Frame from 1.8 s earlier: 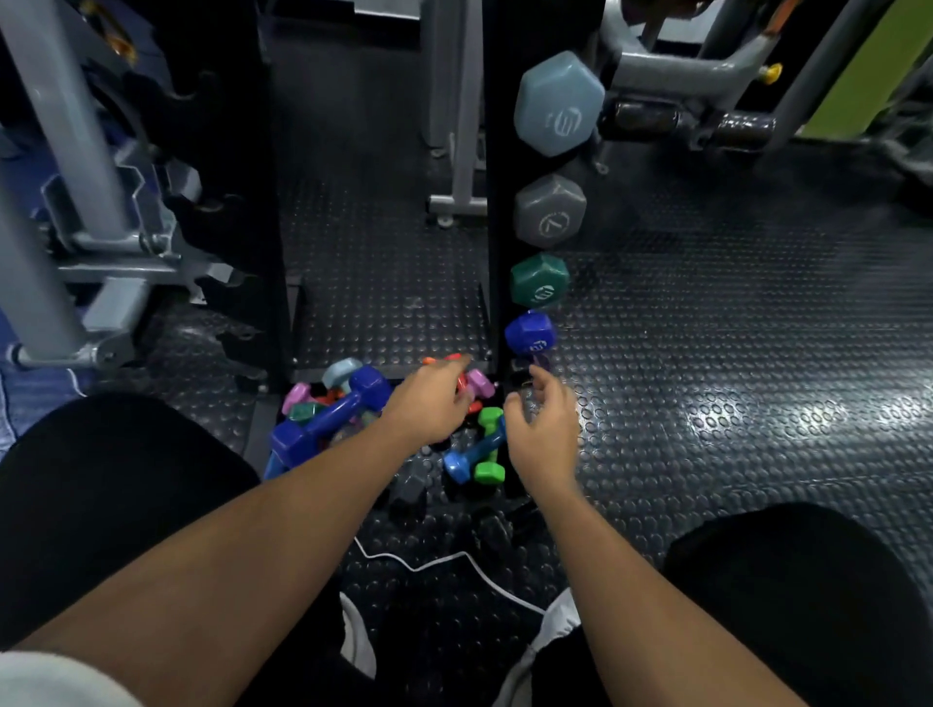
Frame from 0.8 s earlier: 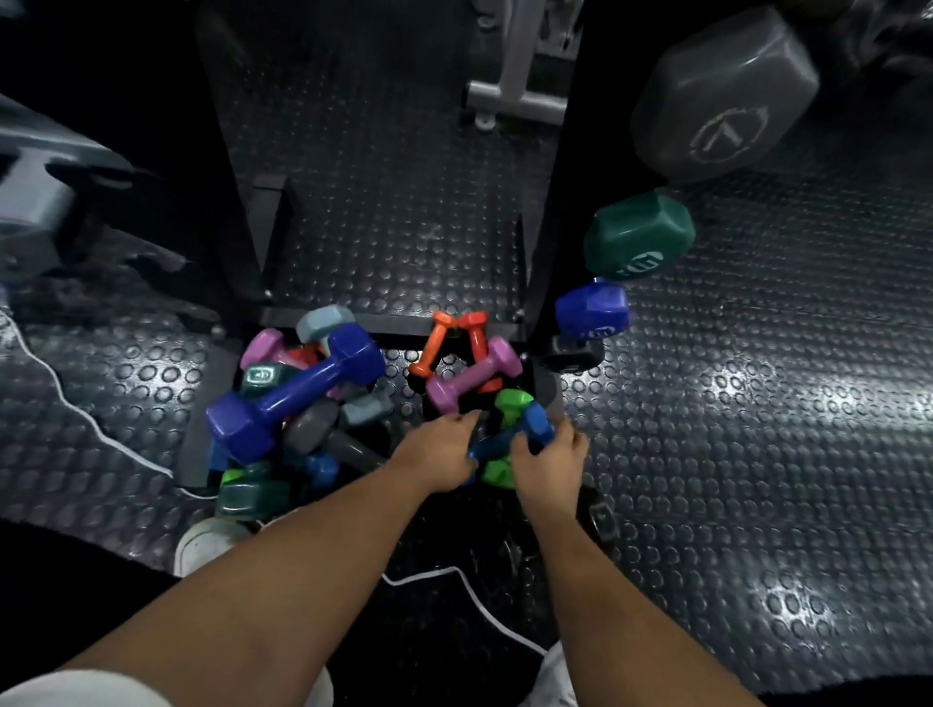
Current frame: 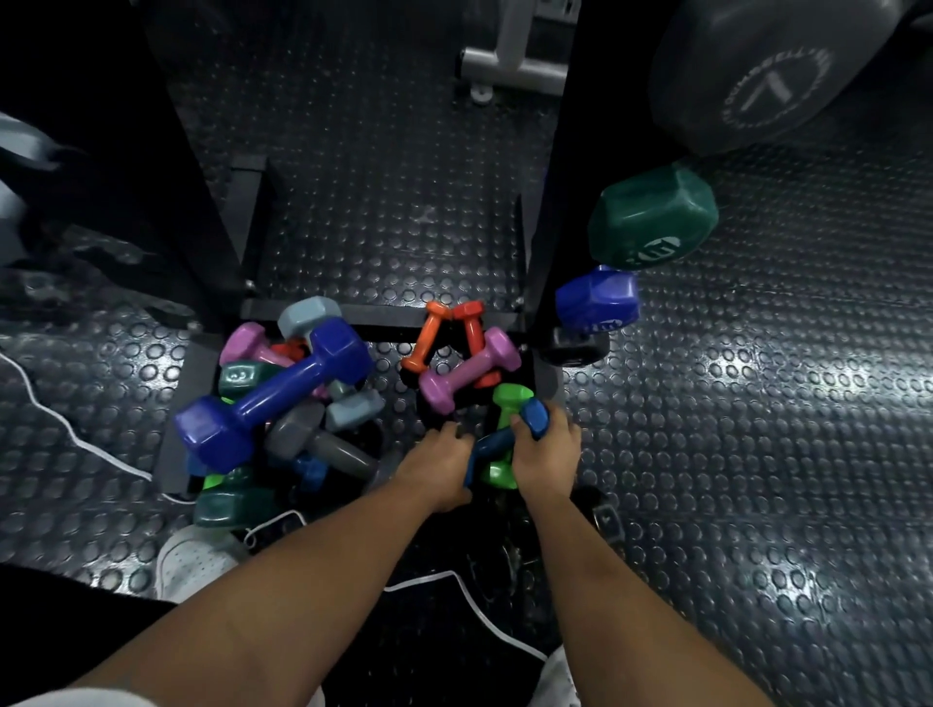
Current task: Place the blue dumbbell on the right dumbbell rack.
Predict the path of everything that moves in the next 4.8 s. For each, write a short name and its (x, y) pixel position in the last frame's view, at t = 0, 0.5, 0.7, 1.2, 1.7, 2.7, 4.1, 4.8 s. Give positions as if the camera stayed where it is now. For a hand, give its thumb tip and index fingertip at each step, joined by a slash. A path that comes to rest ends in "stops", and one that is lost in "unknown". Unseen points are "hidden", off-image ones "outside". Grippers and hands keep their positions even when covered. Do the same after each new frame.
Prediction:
blue dumbbell: (501, 439) (532, 425) (553, 422) (665, 379) hidden hidden hidden hidden
left hand: (465, 497)/(463, 449) (510, 497)/(490, 470) (535, 516)/(509, 479) (612, 533)/(606, 484) unknown
right hand: (519, 417)/(538, 405) (539, 391)/(578, 384) (560, 376)/(619, 377) (695, 295)/(747, 287) unknown

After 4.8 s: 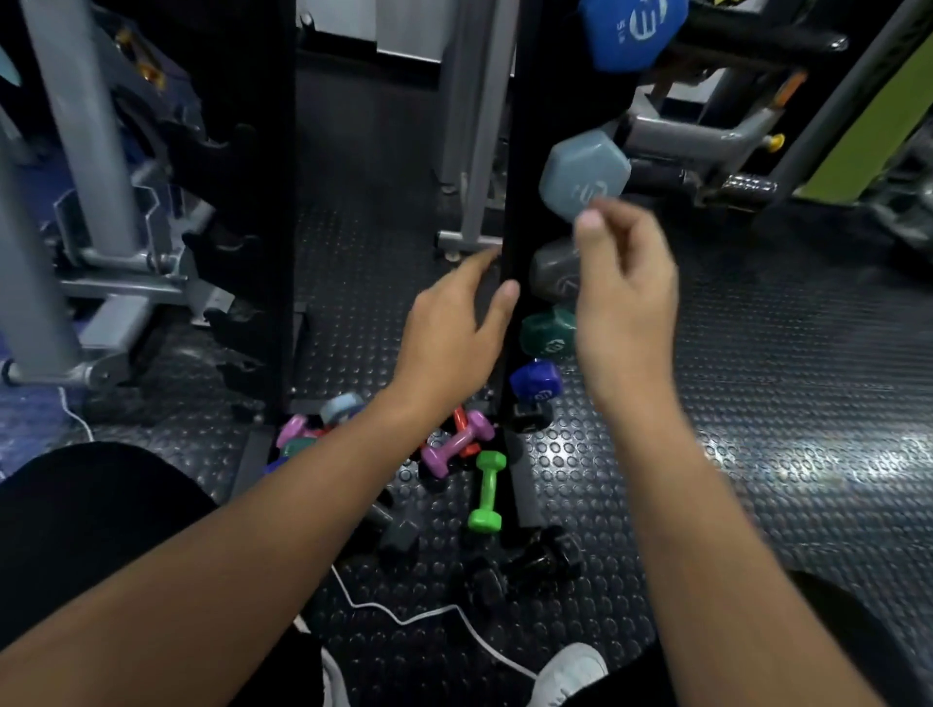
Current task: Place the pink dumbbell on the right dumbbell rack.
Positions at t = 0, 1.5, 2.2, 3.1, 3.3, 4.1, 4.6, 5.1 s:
pink dumbbell: (456, 443) (458, 439) (456, 430) (542, 383) (583, 346) (713, 78) outside outside
left hand: (512, 283)/(492, 248) (452, 477)/(433, 445) (445, 457)/(436, 459) (551, 461)/(517, 434) (595, 434)/(552, 399) (597, 15)/outside outside outside
right hand: (592, 215)/(588, 204) (463, 424)/(492, 425) (454, 409)/(479, 404) (560, 337)/(588, 321) (599, 292)/(634, 273) outside outside outside

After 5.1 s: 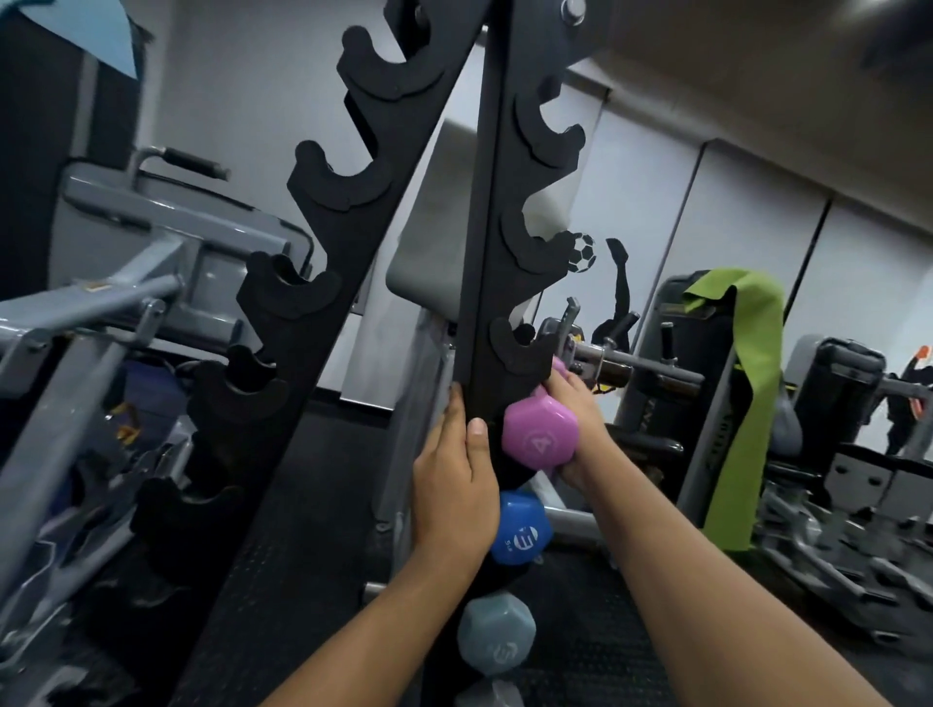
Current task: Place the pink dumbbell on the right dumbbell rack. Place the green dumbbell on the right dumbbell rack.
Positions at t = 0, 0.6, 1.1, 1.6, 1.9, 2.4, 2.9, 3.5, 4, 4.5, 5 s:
left hand: (473, 417)/(452, 380) (471, 417)/(453, 379) (488, 434)/(458, 387) (448, 586)/(441, 542) outside outside outside outside outside outside outside
right hand: (536, 360)/(531, 375) (534, 389)/(529, 406) (552, 376)/(517, 401) (512, 531)/(547, 484) outside outside outside outside outside outside outside

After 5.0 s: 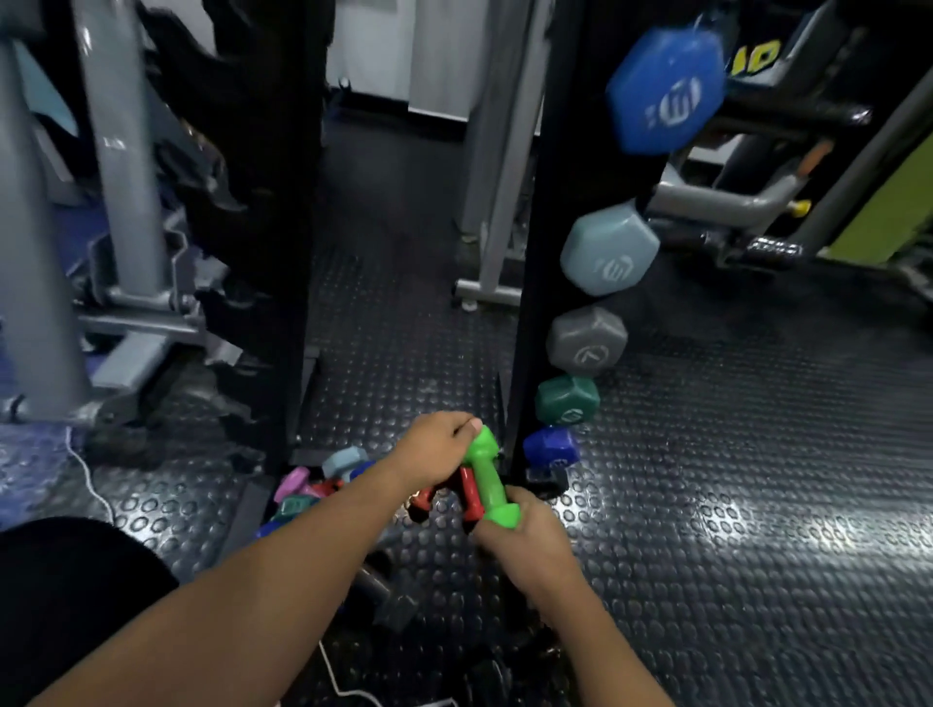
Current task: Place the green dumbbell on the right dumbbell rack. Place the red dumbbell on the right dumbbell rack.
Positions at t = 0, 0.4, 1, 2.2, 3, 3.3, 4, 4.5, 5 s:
bright green dumbbell: (490, 478) (515, 406) (738, 81) outside outside outside stops
left hand: (475, 420)/(466, 449) (500, 325)/(507, 338) outside outside outside outside (465, 467)/(475, 446) (454, 496)/(454, 483) (454, 487)/(460, 465)
right hand: (477, 531)/(481, 514) (489, 475)/(499, 439) (801, 62)/(705, 143) outside outside outside (513, 455)/(523, 413) (478, 511)/(484, 492) (457, 513)/(473, 499)

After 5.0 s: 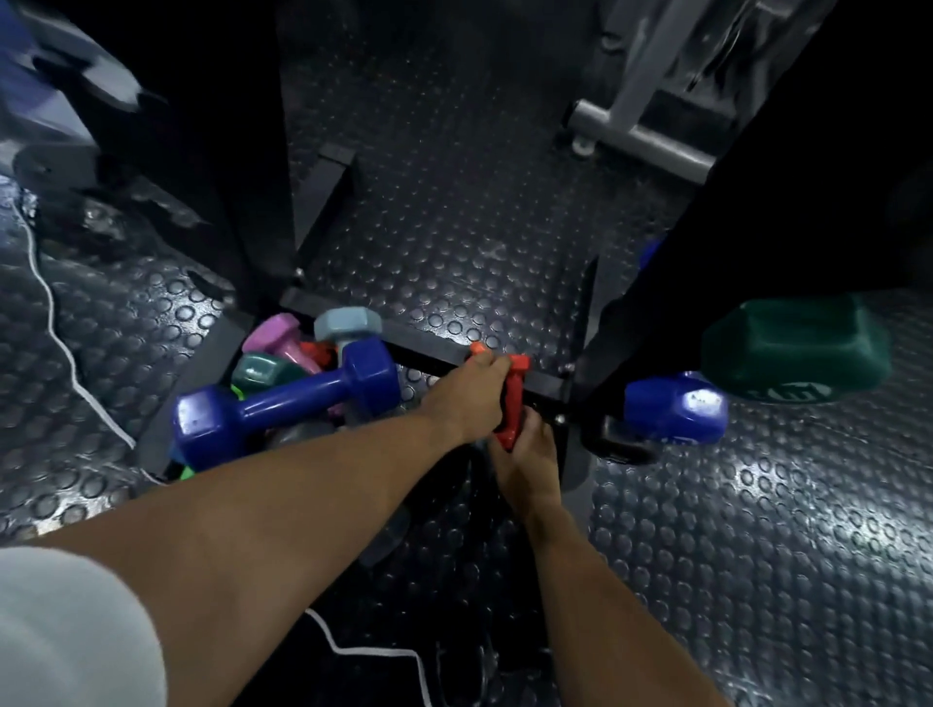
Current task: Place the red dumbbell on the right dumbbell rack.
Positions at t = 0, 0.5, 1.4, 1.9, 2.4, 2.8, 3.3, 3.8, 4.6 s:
red dumbbell: (513, 401) (513, 398) outside hidden hidden hidden hidden hidden hidden
left hand: (489, 402)/(506, 374) (505, 384)/(515, 353) (866, 64)/(851, 63) unknown

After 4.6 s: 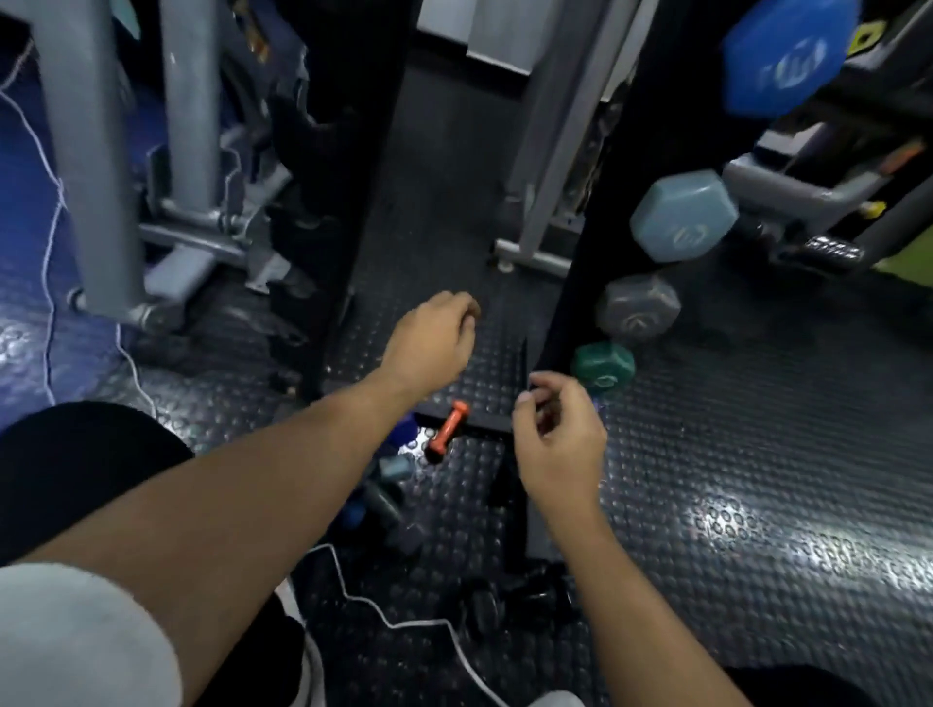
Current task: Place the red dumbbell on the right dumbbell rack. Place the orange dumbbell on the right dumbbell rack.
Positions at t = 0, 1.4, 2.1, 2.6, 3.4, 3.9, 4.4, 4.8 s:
orange dumbbell: (448, 429) (458, 414) (502, 397) (718, 214) hidden hidden hidden hidden
left hand: (471, 319)/(473, 316) (461, 424)/(474, 402) (499, 361)/(489, 382) (677, 113)/(670, 137) outside outside outside outside
right hand: (528, 396)/(530, 382) (435, 438)/(436, 440) (502, 393)/(492, 389) (722, 240)/(687, 213) unknown

